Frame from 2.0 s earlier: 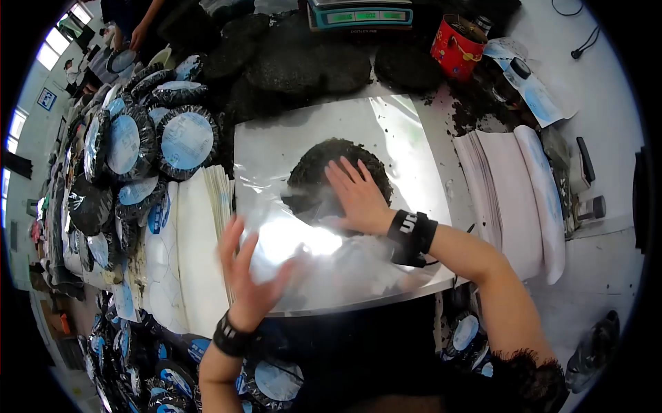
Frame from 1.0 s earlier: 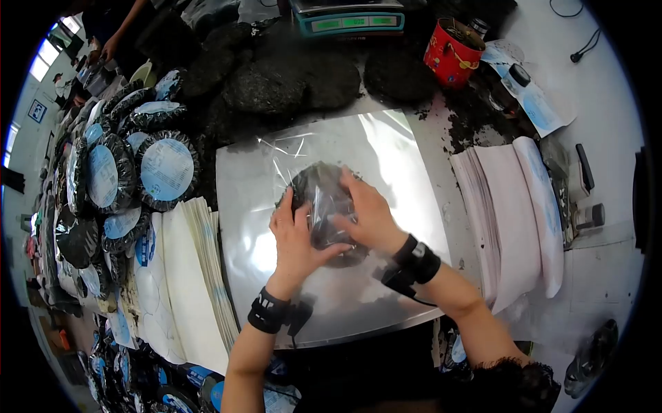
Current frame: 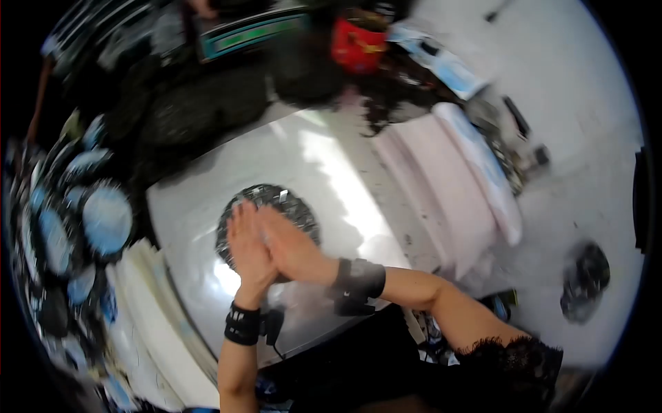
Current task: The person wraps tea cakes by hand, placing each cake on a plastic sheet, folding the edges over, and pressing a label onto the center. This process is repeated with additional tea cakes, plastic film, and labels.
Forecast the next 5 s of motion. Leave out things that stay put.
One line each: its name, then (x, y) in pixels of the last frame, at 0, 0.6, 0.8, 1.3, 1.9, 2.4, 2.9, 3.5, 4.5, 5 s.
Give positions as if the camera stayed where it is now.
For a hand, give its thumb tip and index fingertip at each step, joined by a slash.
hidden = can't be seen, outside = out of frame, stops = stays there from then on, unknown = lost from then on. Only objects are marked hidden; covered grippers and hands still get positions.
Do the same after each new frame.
dark round tea cake: (267, 231) (276, 231) (278, 231) (278, 233) (279, 232) (278, 231) (267, 235) (261, 232) (220, 247) hidden
dark round tea cake: hidden hidden hidden hidden hidden hidden hidden hidden (262, 75) (232, 235)
clear plastic film: (267, 231) (276, 231) (278, 231) (278, 233) (279, 232) (278, 231) (267, 235) (261, 232) (220, 247) hidden
round blue label: hidden (491, 164) (489, 159) (492, 166) (492, 168) (491, 164) (544, 179) (259, 224) (216, 247) hidden
white label backing sheet: (480, 167) (480, 167) (474, 155) (479, 158) (479, 156) (481, 154) (481, 166) stops
left hand: (275, 237)/(253, 206) (285, 232)/(263, 203) (283, 234)/(263, 204) (281, 232)/(262, 203) (283, 231)/(263, 203) (284, 230)/(262, 202) (294, 234)/(259, 205) (291, 241)/(282, 219) (190, 274)/(185, 264) (219, 262)/(200, 255)
right hand: (268, 243)/(261, 218) (468, 165)/(483, 156) (481, 158)/(485, 161) (488, 172)/(489, 175) (491, 166)/(493, 170) (479, 167)/(486, 169) (547, 190)/(543, 186) (282, 193)/(263, 184) (293, 97)/(273, 77) (254, 254)/(242, 213)

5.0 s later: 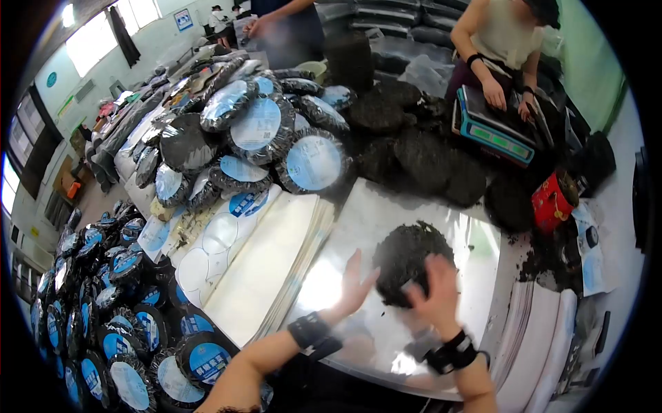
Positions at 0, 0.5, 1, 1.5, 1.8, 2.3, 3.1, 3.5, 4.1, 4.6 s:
dark round tea cake: (413, 264) (418, 273) (412, 279) (408, 281) (415, 281) (416, 283) (417, 278) (414, 276) (412, 290) (419, 292)
clear plastic film: (403, 284) (403, 284) (399, 291) (395, 291) (398, 296) (409, 291) (405, 268) (399, 283) (396, 289) (396, 290)
left hand: (373, 270)/(358, 252) (395, 270)/(380, 245) (328, 327)/(330, 321) (320, 335)/(319, 331) (347, 320)/(342, 268) (401, 282)/(409, 268) (408, 300)/(407, 262) (397, 306)/(404, 258) (412, 298)/(421, 268) (423, 303)/(428, 272)
right hand: (410, 288)/(431, 258) (442, 270)/(453, 254) (388, 305)/(403, 266) (386, 304)/(405, 263) (385, 308)/(409, 266) (378, 364)/(401, 329) (411, 290)/(426, 279) (417, 274)/(438, 251) (408, 299)/(417, 281) (552, 306)/(559, 311)

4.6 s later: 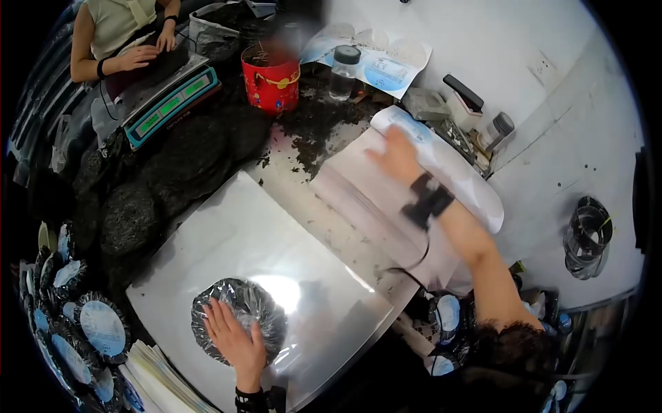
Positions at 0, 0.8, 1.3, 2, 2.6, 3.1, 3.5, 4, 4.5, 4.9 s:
dark round tea cake: (238, 322) (236, 329) (235, 327) (241, 344) hidden hidden hidden hidden hidden hidden
dark round tea cake: hidden hidden hidden hidden (110, 208) (211, 324) (226, 324) (228, 329) (228, 333) (229, 319)
clear plastic film: (238, 322) (236, 329) (235, 327) (241, 344) hidden hidden hidden hidden hidden hidden
clear plastic film: hidden hidden hidden hidden (249, 307) (249, 307) (249, 307) (249, 308) (239, 324) (250, 296)
round blue label: (409, 126) (395, 146) (224, 326) (236, 340) hidden hidden hidden hidden hidden hidden
white label backing sheet: (445, 163) (425, 164) (430, 171) stops
left hand: (252, 322)/(220, 302) (250, 324)/(218, 305) (262, 328)/(245, 312) (211, 363)/(205, 353) unknown
right hand: (368, 149)/(382, 141) (405, 167)/(402, 162) (243, 329)/(224, 300) (213, 301)/(195, 262) (145, 218)/(114, 212) (220, 292)/(210, 250) (234, 289)/(232, 258) (244, 363)/(208, 332) (243, 363)/(205, 324) (317, 401)/(287, 375)

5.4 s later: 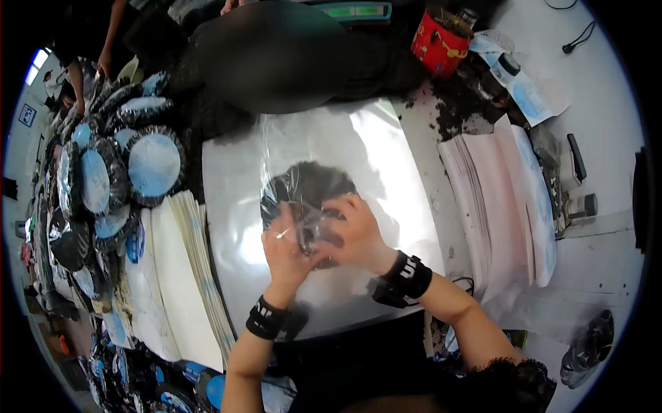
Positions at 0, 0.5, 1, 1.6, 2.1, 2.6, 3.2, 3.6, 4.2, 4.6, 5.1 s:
dark round tea cake: (310, 212) (311, 211) (310, 216) (315, 219) (321, 219) (319, 222) (311, 216) (305, 222) (308, 232) (303, 231) (304, 237)
clear plastic film: (308, 201) (312, 212) (313, 219) (308, 220) (296, 216) (299, 219) (310, 222) (301, 224) (289, 232) (285, 230) (290, 236)
round blue label: hidden hidden hidden hidden (551, 248) (584, 288) (314, 207) (306, 219) (303, 231) (296, 231) (299, 235)
left hand: (330, 254)/(295, 210) (323, 229)/(285, 177) (320, 219)/(310, 197) (334, 227)/(321, 190) (331, 223)/(321, 190) (336, 229)/(321, 194) (327, 231)/(322, 201) (267, 226)/(250, 211) (273, 229)/(263, 226) (268, 231)/(255, 225) (264, 246)/(265, 245)
right hand: (320, 243)/(324, 197) (312, 233)/(305, 198) (306, 210)/(305, 184) (470, 191)/(471, 183) (539, 256)/(549, 255) (584, 293)/(583, 289) (335, 189)/(315, 171) (282, 250)/(274, 206) (553, 206)/(558, 200) (585, 200)/(584, 196) (532, 184)/(543, 173)

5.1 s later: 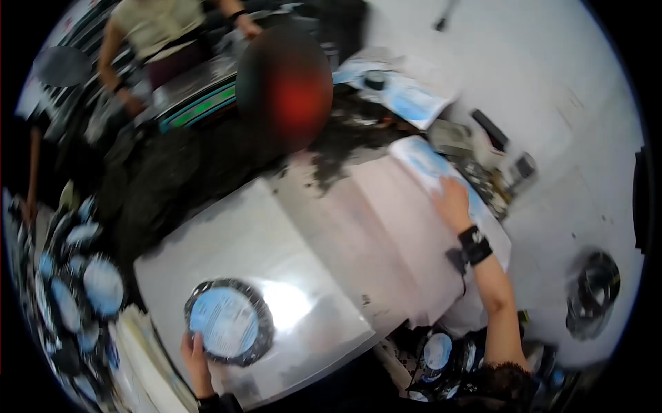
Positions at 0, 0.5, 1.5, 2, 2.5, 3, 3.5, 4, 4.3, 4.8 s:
dark round tea cake: (229, 321) (219, 331) hidden hidden hidden hidden hidden hidden hidden hidden
dark round tea cake: hidden (166, 159) (214, 301) (211, 305) (210, 304) (212, 304) (213, 304) (203, 304) (209, 313) (226, 316)
clear plastic film: (229, 321) (219, 331) hidden hidden hidden hidden hidden hidden hidden hidden
clear plastic film: hidden hidden (220, 304) (229, 312) (183, 343) (227, 297) (210, 296) (206, 303) (211, 313) (226, 316)
left hand: (197, 336)/(200, 335) (199, 349)/(197, 344) (199, 305)/(176, 295) (199, 388)/(193, 381) (173, 386)/(156, 380) (220, 327)/(199, 309) (234, 327)/(195, 304) (218, 311)/(185, 286) (216, 314)/(198, 298) (240, 316)/(217, 292)
right hand: (439, 187)/(446, 170) (182, 186)/(164, 167) (228, 282)/(233, 260) (219, 338)/(195, 299) (225, 342)/(196, 297) (259, 315)/(255, 278) (223, 319)/(221, 294) (199, 306)/(199, 287) (202, 312)/(190, 293) (255, 314)/(258, 310)

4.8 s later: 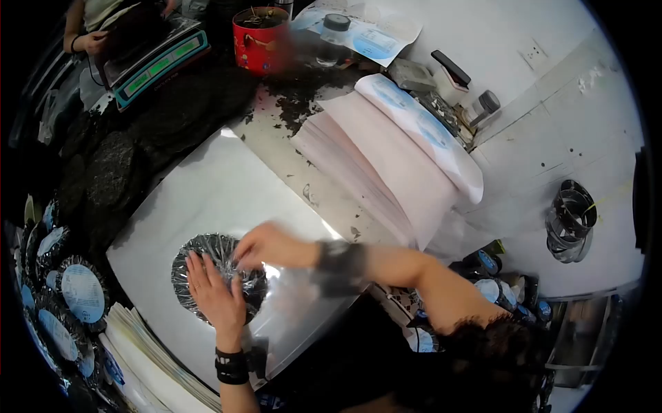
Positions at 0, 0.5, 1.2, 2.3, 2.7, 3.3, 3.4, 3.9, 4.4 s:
dark round tea cake: (218, 280) (221, 280) (215, 282) (58, 311) hidden hidden hidden hidden hidden
dark round tea cake: hidden hidden hidden (167, 129) (195, 256) (203, 269) stops
clear plastic film: (218, 280) (221, 280) (217, 282) (54, 312) hidden hidden hidden hidden hidden
clear plastic film: hidden hidden hidden (225, 269) (225, 269) (225, 269) (226, 270) (220, 288) (217, 258)
round blue label: (433, 130) (433, 129) (145, 302) (53, 316) hidden hidden hidden hidden hidden
left hand: (233, 275)/(203, 255) (231, 277)/(202, 254) (244, 289)/(227, 265) (70, 362)/(65, 351) (195, 322)/(174, 315) (179, 303)/(166, 294) (202, 356)/(195, 353) (206, 367)/(156, 364) (217, 298)/(201, 283)
right hand: (250, 267)/(253, 262) (439, 130)/(442, 130) (209, 269)/(193, 244) (194, 148)/(167, 130) (187, 209)/(191, 171) (214, 312)/(182, 271) (215, 312)/(182, 272) (217, 317)/(184, 271) (233, 269)/(227, 226)

